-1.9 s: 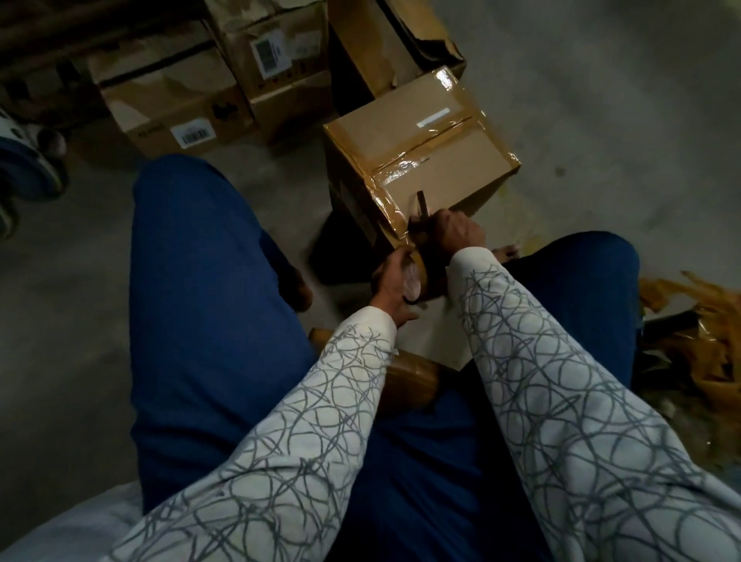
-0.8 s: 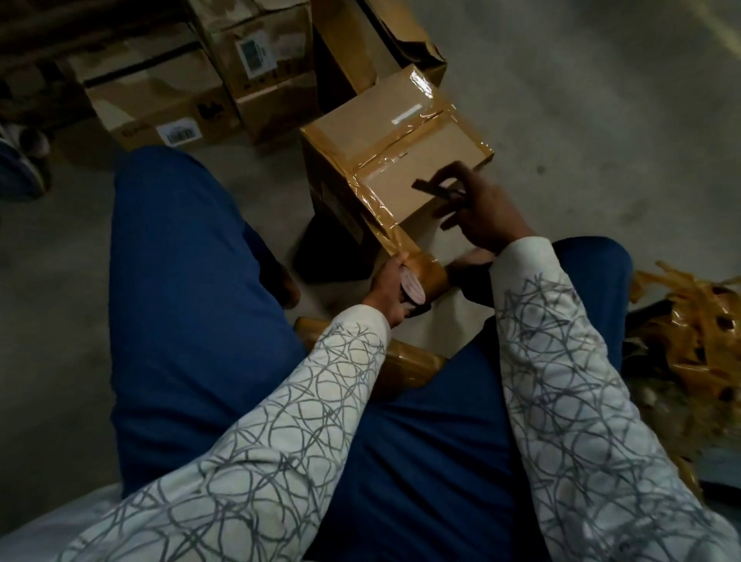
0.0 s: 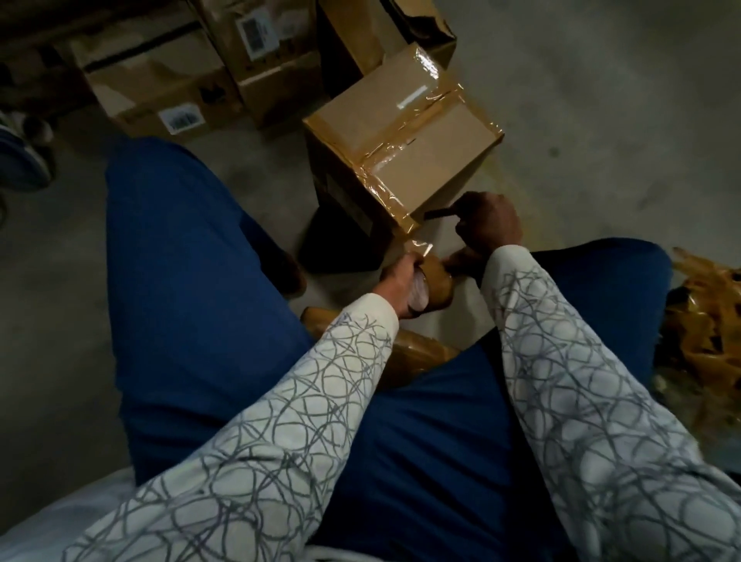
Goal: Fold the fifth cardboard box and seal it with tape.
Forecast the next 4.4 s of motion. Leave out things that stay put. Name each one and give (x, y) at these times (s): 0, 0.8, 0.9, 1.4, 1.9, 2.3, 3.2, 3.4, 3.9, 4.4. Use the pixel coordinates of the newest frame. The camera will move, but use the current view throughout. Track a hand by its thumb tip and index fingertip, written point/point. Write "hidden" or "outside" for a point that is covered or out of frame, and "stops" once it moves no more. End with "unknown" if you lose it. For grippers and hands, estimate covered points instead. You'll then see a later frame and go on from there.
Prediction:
taped brown cardboard box: (396, 148) (400, 141) (400, 141) (398, 138) (396, 143) (395, 144) (392, 142) (388, 141) (399, 169) (393, 195)
brown packing tape roll: (428, 285) (324, 227) (325, 244) (352, 249) (349, 253) (340, 242) (321, 202) (300, 186) (286, 142) (267, 159)
small cutter blade: (442, 213) (403, 184) (393, 193) (398, 194) (414, 191) (426, 180) (462, 124) (465, 104) (498, 141) (504, 153)
left hand: (427, 255)/(427, 273) (354, 194)/(340, 211) (342, 214)/(334, 228) (364, 221)/(362, 227) (365, 228)/(364, 235) (368, 210)/(357, 215) (314, 172)/(315, 182) (327, 170)/(319, 182) (345, 124)/(306, 135) (320, 139)/(284, 158)
right hand: (466, 221)/(457, 208) (402, 227)/(399, 208) (399, 235)/(396, 217) (394, 230)/(395, 217) (392, 222)/(398, 209) (413, 192)/(410, 189) (464, 131)/(465, 153) (468, 115)/(475, 123) (461, 157)/(493, 166) (465, 156)/(477, 176)

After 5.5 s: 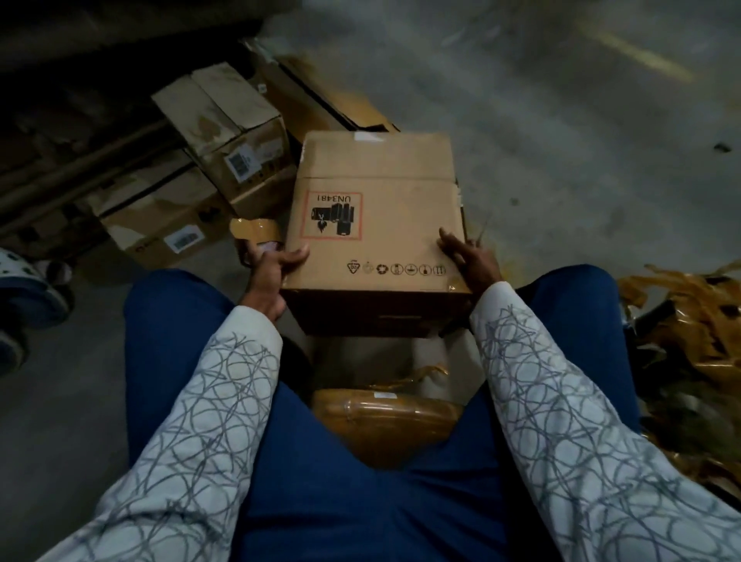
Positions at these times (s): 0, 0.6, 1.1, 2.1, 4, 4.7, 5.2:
taped brown cardboard box: (376, 229) (392, 230) (348, 261) (356, 254) (368, 246) (346, 257) (229, 256)
brown packing tape roll: (257, 245) (259, 242) (257, 276) (313, 268) (276, 202) (273, 288) (158, 309)
small cutter blade: (480, 233) (497, 241) (487, 233) (395, 266) (400, 260) (421, 252) (292, 248)
left hand: (315, 253)/(299, 245) (283, 232)/(285, 223) (277, 247)/(284, 250) (366, 308)/(309, 265) (318, 182)/(310, 197) (301, 262)/(286, 275) (181, 277)/(151, 304)
right hand: (440, 235)/(443, 243) (478, 241)/(463, 246) (457, 233)/(452, 232) (389, 299)/(410, 280) (386, 290)/(407, 255) (392, 255)/(412, 270) (277, 259)/(296, 259)

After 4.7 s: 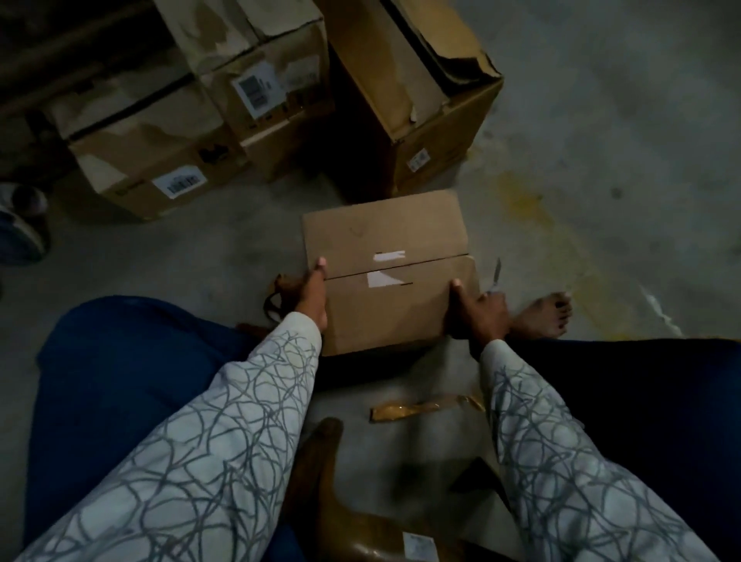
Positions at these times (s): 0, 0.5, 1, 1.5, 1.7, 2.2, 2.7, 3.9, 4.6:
taped brown cardboard box: (390, 272) (229, 238) (171, 219) (161, 200) (151, 207) (140, 206) (145, 205) (136, 271) (129, 223)
brown packing tape roll: (284, 300) (134, 291) (88, 283) (73, 252) (16, 282) (138, 238) (182, 238) (156, 303) (149, 272)
small cutter blade: (496, 277) (319, 237) (264, 216) (249, 186) (235, 178) (206, 203) (209, 198) hidden (197, 327)
left hand: (325, 261)/(304, 272) (167, 249)/(130, 276) (106, 235)/(77, 267) (88, 199)/(76, 227) (11, 255)/(23, 271) (114, 215)/(112, 220) (141, 235)/(143, 236) (288, 319)/(259, 296) (183, 288)/(124, 253)
right hand: (455, 275)/(475, 294) (295, 250)/(319, 251) (245, 226)/(267, 226) (240, 199)/(268, 188) (215, 210)/(260, 185) (198, 238)/(227, 218) (207, 231)/(229, 207) (316, 291)/(331, 255) (178, 297)/(185, 247)

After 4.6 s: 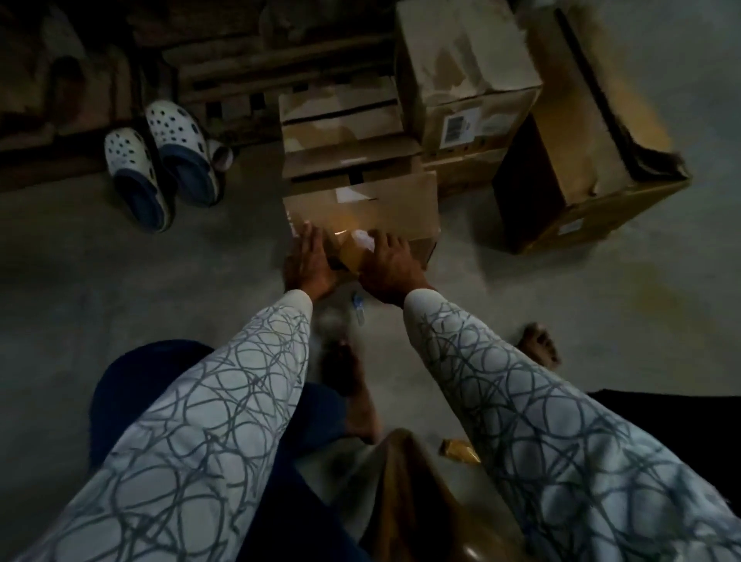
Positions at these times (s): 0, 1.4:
taped brown cardboard box: (359, 206) (382, 233)
brown packing tape roll: (355, 249) (520, 463)
left hand: (351, 269)/(316, 225) (446, 344)/(425, 283)
right hand: (356, 277)/(371, 237) (478, 325)/(496, 288)

